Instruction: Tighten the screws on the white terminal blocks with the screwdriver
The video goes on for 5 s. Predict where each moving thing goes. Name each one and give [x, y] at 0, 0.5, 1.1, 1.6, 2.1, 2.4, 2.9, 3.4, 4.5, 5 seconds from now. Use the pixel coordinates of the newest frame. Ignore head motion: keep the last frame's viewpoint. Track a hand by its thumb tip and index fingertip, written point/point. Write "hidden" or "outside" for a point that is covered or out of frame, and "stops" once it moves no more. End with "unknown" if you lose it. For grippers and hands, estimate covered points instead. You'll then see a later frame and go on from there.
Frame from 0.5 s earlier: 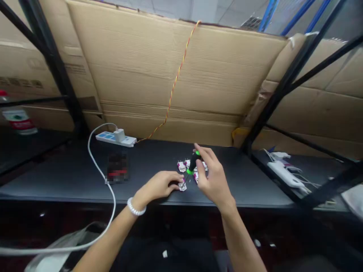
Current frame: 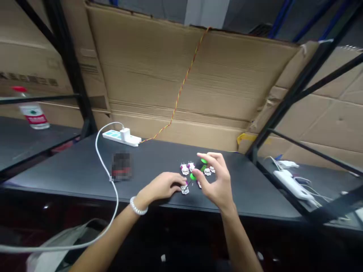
green and black screwdriver: [199, 169] [207, 170] [203, 169] [204, 170] [203, 170] [203, 170] [204, 168] stops
right hand: [196, 165]/[197, 153] [206, 167]/[211, 153] [205, 169]/[207, 154] [203, 169]/[206, 155] [203, 169]/[206, 153] [202, 170]/[206, 154] [208, 170]/[209, 151] [208, 170]/[207, 154] [207, 170]/[210, 151] [203, 169]/[211, 152]

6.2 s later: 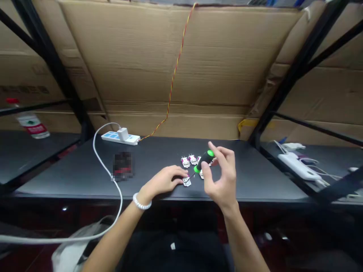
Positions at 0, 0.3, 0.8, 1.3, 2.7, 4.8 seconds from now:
green and black screwdriver: [203, 162] [204, 161] [204, 163] [204, 161] [210, 160] [251, 145]
right hand: [204, 162]/[208, 142] [205, 162]/[209, 141] [205, 164]/[209, 141] [207, 162]/[211, 139] [209, 160]/[215, 141] [265, 145]/[255, 148]

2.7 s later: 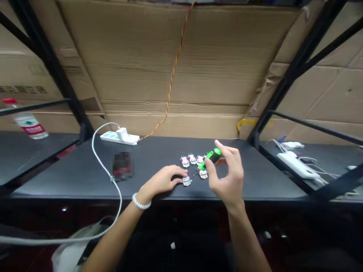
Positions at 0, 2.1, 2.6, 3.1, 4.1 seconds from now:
green and black screwdriver: [209, 159] [250, 145] [254, 147] [258, 149] [249, 151]
right hand: [208, 159]/[214, 141] [264, 144]/[254, 148] unknown

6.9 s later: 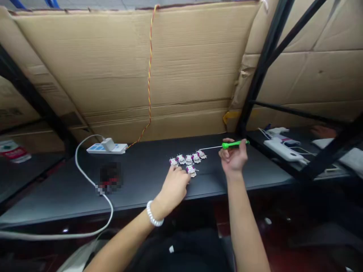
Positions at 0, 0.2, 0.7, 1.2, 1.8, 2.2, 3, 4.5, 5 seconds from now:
green and black screwdriver: [230, 144] [230, 144] [230, 144] [231, 144] [202, 165] [180, 176] [182, 173] [200, 161] [202, 159]
left hand: [184, 181]/[188, 187] [183, 183]/[189, 187] [185, 185]/[192, 189] [184, 184]/[190, 189] [169, 178]/[172, 180] [166, 177]/[172, 180] [165, 174]/[170, 175] [173, 180]/[176, 184] [174, 182]/[176, 186]
right hand: [247, 137]/[226, 142] [247, 137]/[225, 141] [247, 137]/[225, 141] [248, 138]/[225, 141] [190, 165]/[190, 158] [177, 181]/[170, 172] [170, 174]/[173, 167] [188, 161]/[190, 157] [190, 158]/[191, 155]

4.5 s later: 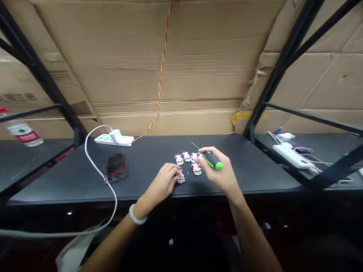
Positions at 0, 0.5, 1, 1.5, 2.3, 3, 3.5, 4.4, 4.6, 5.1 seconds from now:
green and black screwdriver: [209, 159] [211, 157] [220, 155] [220, 146] [198, 154] [190, 156] [183, 156] [182, 156] [180, 156] [188, 158]
right hand: [197, 158]/[198, 154] [200, 155]/[200, 152] [223, 149]/[217, 153] [219, 143]/[223, 137] [191, 155]/[199, 140] [181, 159]/[189, 139] [178, 154]/[177, 140] [183, 154]/[176, 139] [179, 157]/[174, 140] [189, 158]/[188, 143]

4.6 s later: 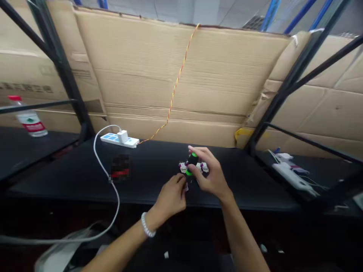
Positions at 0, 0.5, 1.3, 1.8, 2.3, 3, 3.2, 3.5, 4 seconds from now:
right hand: [190, 164]/[188, 148] [199, 167]/[199, 152] [187, 163]/[185, 150] [192, 164]/[186, 150] [189, 164]/[187, 150] [190, 166]/[186, 149] [189, 165]/[187, 153] [189, 163]/[187, 151] [190, 164]/[186, 148]

